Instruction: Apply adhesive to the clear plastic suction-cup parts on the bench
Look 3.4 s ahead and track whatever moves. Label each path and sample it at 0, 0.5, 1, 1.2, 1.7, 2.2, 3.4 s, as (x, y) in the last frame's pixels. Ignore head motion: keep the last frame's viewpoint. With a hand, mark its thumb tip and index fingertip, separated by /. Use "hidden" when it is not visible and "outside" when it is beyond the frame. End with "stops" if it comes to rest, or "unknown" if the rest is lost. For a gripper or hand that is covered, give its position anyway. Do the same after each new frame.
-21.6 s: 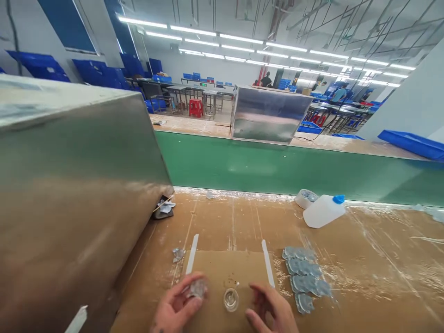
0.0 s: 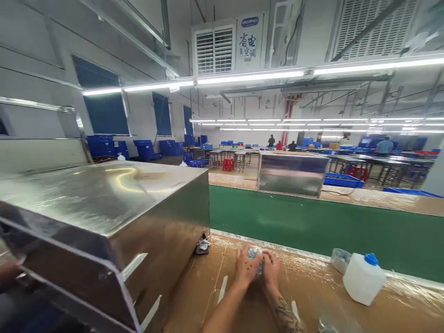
pile of clear plastic parts: (257, 262) (247, 262) (249, 265) (247, 267) (248, 272) (237, 272) (245, 267)
left hand: (262, 254)/(257, 249) (255, 266)/(248, 252) unknown

